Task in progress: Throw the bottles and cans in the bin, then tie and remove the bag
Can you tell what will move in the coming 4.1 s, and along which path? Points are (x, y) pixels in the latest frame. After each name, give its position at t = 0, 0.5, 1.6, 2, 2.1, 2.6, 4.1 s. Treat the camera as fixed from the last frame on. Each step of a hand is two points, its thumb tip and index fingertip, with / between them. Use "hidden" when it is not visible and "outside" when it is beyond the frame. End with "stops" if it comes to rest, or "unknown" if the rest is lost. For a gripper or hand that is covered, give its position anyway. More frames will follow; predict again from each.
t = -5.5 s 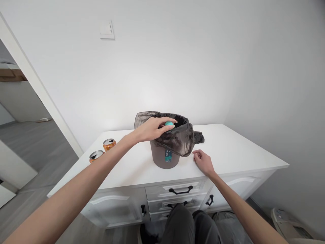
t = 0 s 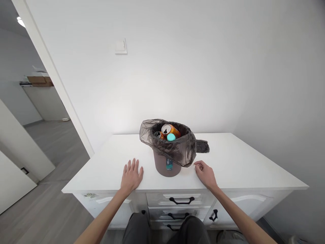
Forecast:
translucent black trash bag: (170, 144) (170, 144) (170, 144) (170, 144) (170, 144) (170, 144) (162, 148)
left hand: (141, 169)/(138, 161) (141, 169)/(138, 161) (143, 170)/(139, 162) (143, 171)/(139, 162) (143, 171)/(139, 162) (142, 171)/(139, 162) (134, 125)/(137, 131)
right hand: (197, 166)/(195, 166) (197, 166)/(195, 166) (196, 166)/(195, 167) (196, 166)/(195, 167) (196, 166)/(195, 167) (196, 166)/(195, 167) (183, 133)/(184, 135)

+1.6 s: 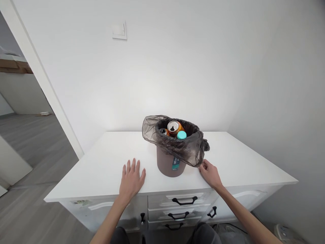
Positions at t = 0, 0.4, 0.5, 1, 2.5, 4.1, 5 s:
left hand: (144, 171)/(139, 162) (144, 172)/(139, 162) (144, 172)/(139, 162) (143, 172)/(139, 162) (140, 119)/(142, 127) (156, 129)/(156, 125) (155, 114)/(156, 117)
right hand: (201, 165)/(199, 166) (200, 165)/(199, 166) (200, 165)/(199, 166) (200, 165)/(198, 166) (197, 129)/(195, 132) (203, 144)/(193, 137) (193, 117)/(196, 116)

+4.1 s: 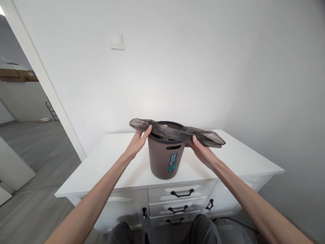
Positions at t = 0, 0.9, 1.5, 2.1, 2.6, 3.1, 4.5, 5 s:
translucent black trash bag: (172, 134) (170, 133) (173, 128) (175, 130) (175, 133) (172, 133) (167, 137) (162, 134)
left hand: (152, 127)/(152, 124) (150, 114)/(150, 117) (170, 120)/(177, 124) (172, 133)/(166, 119) (166, 127)/(169, 131) (162, 126)/(166, 131) unknown
right hand: (192, 138)/(184, 133) (183, 115)/(185, 114) unknown

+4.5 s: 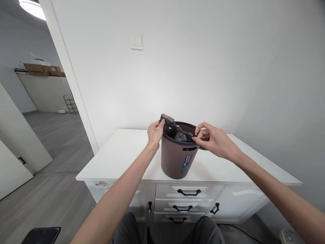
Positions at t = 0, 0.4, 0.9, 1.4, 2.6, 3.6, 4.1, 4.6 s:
plastic bottle with teal cap: hidden hidden hidden (185, 141) hidden hidden (230, 155) (232, 159)
translucent black trash bag: (180, 134) (174, 131) (174, 133) (182, 133) hidden hidden (221, 153) (220, 155)
small mauve waste bin: (178, 153) (178, 153) (178, 153) (178, 153) (182, 152) (173, 145) (168, 142) (167, 141)
right hand: (194, 138)/(197, 136) (181, 138)/(181, 132) (181, 138)/(182, 141) (186, 132)/(186, 134) unknown

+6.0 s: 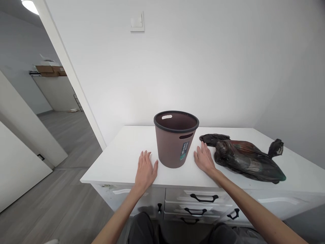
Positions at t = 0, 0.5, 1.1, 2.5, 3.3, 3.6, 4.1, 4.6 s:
translucent black trash bag: (213, 139) (213, 138) (206, 177) outside outside outside hidden hidden
left hand: (157, 161)/(151, 153) (158, 161)/(151, 152) (157, 170)/(158, 164) (154, 187)/(155, 181) outside (187, 232)/(196, 220) (148, 168)/(150, 154) (159, 191)/(158, 171)
right hand: (195, 153)/(196, 148) (197, 143)/(201, 142) (202, 195)/(194, 183) outside/(226, 235) outside/(231, 221) outside/(250, 211) outside (192, 195)/(177, 170)

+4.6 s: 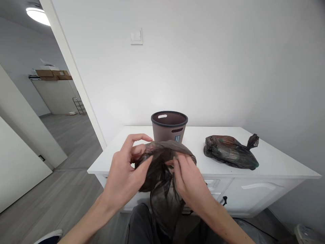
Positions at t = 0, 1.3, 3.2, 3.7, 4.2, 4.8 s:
translucent black trash bag: (165, 176) (171, 126) (165, 137) (166, 132) (168, 137) (166, 139)
left hand: (152, 154)/(152, 144) (153, 119)/(160, 117) (131, 98)/(137, 110) (143, 95)/(146, 103) (149, 125)/(146, 122) (144, 147)/(145, 147)
right hand: (176, 165)/(167, 151) (170, 120)/(170, 119) (164, 132)/(160, 131) (167, 125)/(163, 125) (190, 119)/(188, 127) (194, 165)/(186, 166)

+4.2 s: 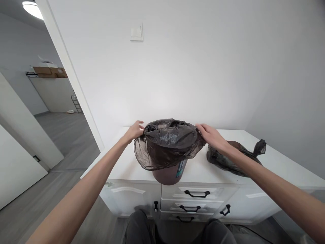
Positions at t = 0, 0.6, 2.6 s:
translucent black trash bag: (170, 142) (168, 146) (221, 121)
left hand: (150, 129)/(146, 125) (143, 154)/(145, 154) (145, 159)/(143, 154)
right hand: (195, 124)/(192, 133) (199, 176)/(190, 177) unknown

